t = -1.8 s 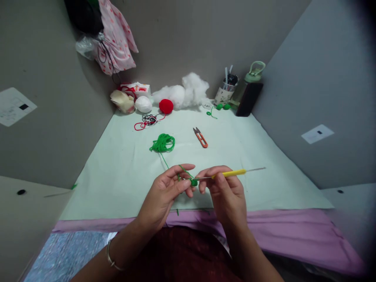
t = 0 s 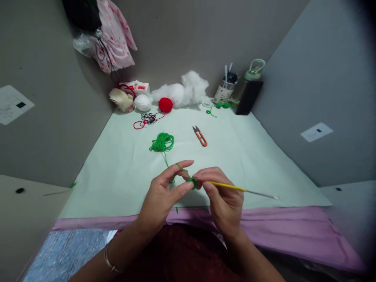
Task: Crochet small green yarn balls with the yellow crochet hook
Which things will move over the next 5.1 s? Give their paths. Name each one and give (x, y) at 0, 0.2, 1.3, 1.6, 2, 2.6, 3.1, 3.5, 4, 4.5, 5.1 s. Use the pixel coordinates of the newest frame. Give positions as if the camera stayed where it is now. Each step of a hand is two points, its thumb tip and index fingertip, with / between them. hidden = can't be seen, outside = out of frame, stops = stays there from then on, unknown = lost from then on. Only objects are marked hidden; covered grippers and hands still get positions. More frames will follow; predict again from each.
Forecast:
yellow crochet hook: (229, 186) (214, 213) (228, 182) (226, 169) (240, 184) (235, 181) (238, 189) (228, 176) (240, 194) (239, 194) (235, 186)
small green crocheted piece: (193, 183) (189, 178) (193, 181) (196, 182) (192, 182) (194, 183) (187, 178) (194, 180) (191, 180) (188, 180) (188, 177)
left hand: (195, 181)/(193, 163) (191, 175)/(192, 162) (196, 180)/(195, 166) (196, 179)/(196, 167) (192, 180)/(194, 168) (193, 177)/(192, 160) (190, 174)/(193, 163) (195, 179)/(194, 163) (193, 180)/(193, 165) (189, 175)/(191, 161) (191, 174)/(193, 163)
right hand: (200, 182)/(193, 179) (195, 188)/(190, 180) (207, 178)/(201, 179) (216, 168)/(209, 173) (216, 180)/(207, 178) (213, 176)/(206, 178) (210, 181)/(202, 178) (210, 175)/(203, 174) (211, 187)/(201, 185) (212, 185)/(202, 180) (208, 179)/(200, 175)

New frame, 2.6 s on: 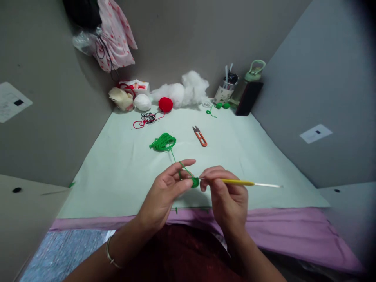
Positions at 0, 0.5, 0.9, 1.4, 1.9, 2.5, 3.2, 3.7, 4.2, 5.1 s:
yellow crochet hook: (237, 182) (239, 190) (230, 176) (241, 195) (240, 195) (237, 186) (248, 171) hidden hidden hidden
small green crocheted piece: (194, 183) (188, 177) (195, 180) (192, 180) (189, 180) (188, 177) (235, 185) hidden hidden (332, 190)
loose green yarn bundle: (163, 143) (163, 143) (163, 143) (163, 143) (163, 143) (163, 143) (163, 143) (158, 139) (149, 110) (182, 119)
green yarn scrap: hidden hidden hidden hidden hidden hidden (186, 174) (186, 174) (186, 174) (184, 186)
left hand: (194, 177)/(193, 160) (191, 173)/(194, 163) (196, 179)/(194, 163) (194, 180)/(193, 165) (190, 174)/(192, 160) (192, 173)/(194, 163) (173, 162)/(167, 170) (155, 125)/(153, 123) (146, 98)/(145, 99) (184, 184)/(183, 186)
right hand: (214, 176)/(207, 178) (211, 181)/(203, 177) (211, 175)/(204, 174) (212, 187)/(202, 185) (213, 185)/(203, 180) (209, 179)/(201, 175) (242, 171)/(234, 172) unknown

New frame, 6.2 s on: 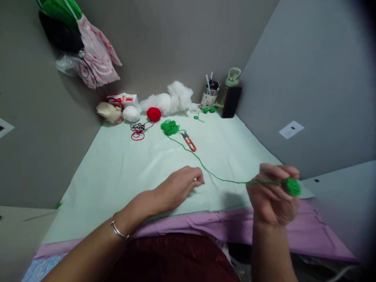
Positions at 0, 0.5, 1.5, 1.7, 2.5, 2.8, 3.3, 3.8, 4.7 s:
yellow crochet hook: hidden (238, 184) hidden hidden (229, 180) (222, 183) (209, 181) (212, 175) (207, 212)
small green crocheted piece: (293, 187) (238, 206) hidden hidden (200, 190) (191, 183) (182, 178) stops
left hand: (200, 183)/(199, 190) (201, 158)/(198, 157) unknown
right hand: (291, 174)/(296, 175) (234, 187)/(233, 196) unknown

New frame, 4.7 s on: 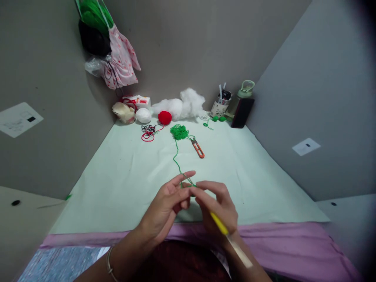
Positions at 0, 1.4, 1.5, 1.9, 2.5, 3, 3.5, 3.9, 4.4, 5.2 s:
yellow crochet hook: (219, 223) (230, 189) (228, 192) (232, 186) (211, 234) (225, 215) (229, 194) (228, 185) (241, 222) (228, 187)
small green crocheted piece: (193, 186) (196, 193) (197, 193) (195, 193) (194, 191) (193, 192) (196, 193) (196, 193) (192, 192) (191, 190)
left hand: (194, 184)/(193, 170) (198, 190)/(197, 172) (200, 190)/(198, 172) (197, 189)/(197, 174) (196, 189)/(193, 171) (198, 190)/(194, 171) (199, 192)/(198, 176) (196, 189)/(197, 177) (197, 193)/(194, 175) (191, 185)/(191, 170)
right hand: (201, 197)/(192, 190) (213, 185)/(206, 187) (209, 187)/(203, 188) (220, 185)/(210, 188) (199, 203)/(191, 195) (200, 197)/(193, 190) (207, 188)/(200, 187) (216, 184)/(208, 186) (211, 205)/(200, 201) (214, 183)/(206, 186)

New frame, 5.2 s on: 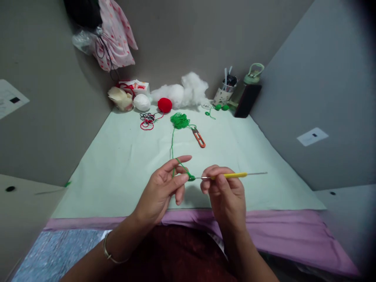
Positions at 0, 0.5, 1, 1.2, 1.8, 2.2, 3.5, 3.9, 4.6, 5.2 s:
yellow crochet hook: (230, 175) (227, 196) (228, 174) (228, 171) (243, 198) (239, 189) (233, 177) (236, 179) (225, 168) (223, 169)
right hand: (215, 172)/(208, 174) (202, 183)/(196, 176) (213, 172)/(206, 172) (217, 170)/(208, 173) (212, 187)/(200, 189) (212, 180)/(204, 177) (217, 174)/(206, 176) (218, 176)/(208, 177) (218, 166)/(209, 170) (217, 166)/(207, 170)

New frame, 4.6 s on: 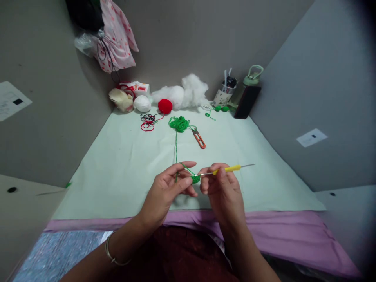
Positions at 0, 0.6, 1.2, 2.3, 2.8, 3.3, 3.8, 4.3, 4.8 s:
yellow crochet hook: (227, 169) (224, 170) (229, 178) (238, 193) (233, 192) (229, 194) (226, 185) (230, 183) (233, 177)
small green crocheted piece: (196, 179) (194, 180) (194, 181) (187, 178) (193, 182) (192, 181) (190, 177) (193, 181) (192, 181)
left hand: (195, 177)/(196, 165) (192, 175)/(195, 164) (197, 182)/(195, 162) (193, 176)/(192, 162) (199, 183)/(195, 160) (200, 184)/(196, 163) (197, 178)/(190, 157) (198, 179)/(196, 163) (196, 180)/(195, 165)
right hand: (220, 167)/(211, 171) (218, 167)/(209, 171) (215, 174)/(208, 176) (211, 185)/(204, 180) (210, 183)/(202, 182) (205, 183)/(197, 181) (207, 180)/(199, 176) (207, 176)/(202, 176) (219, 175)/(209, 177)

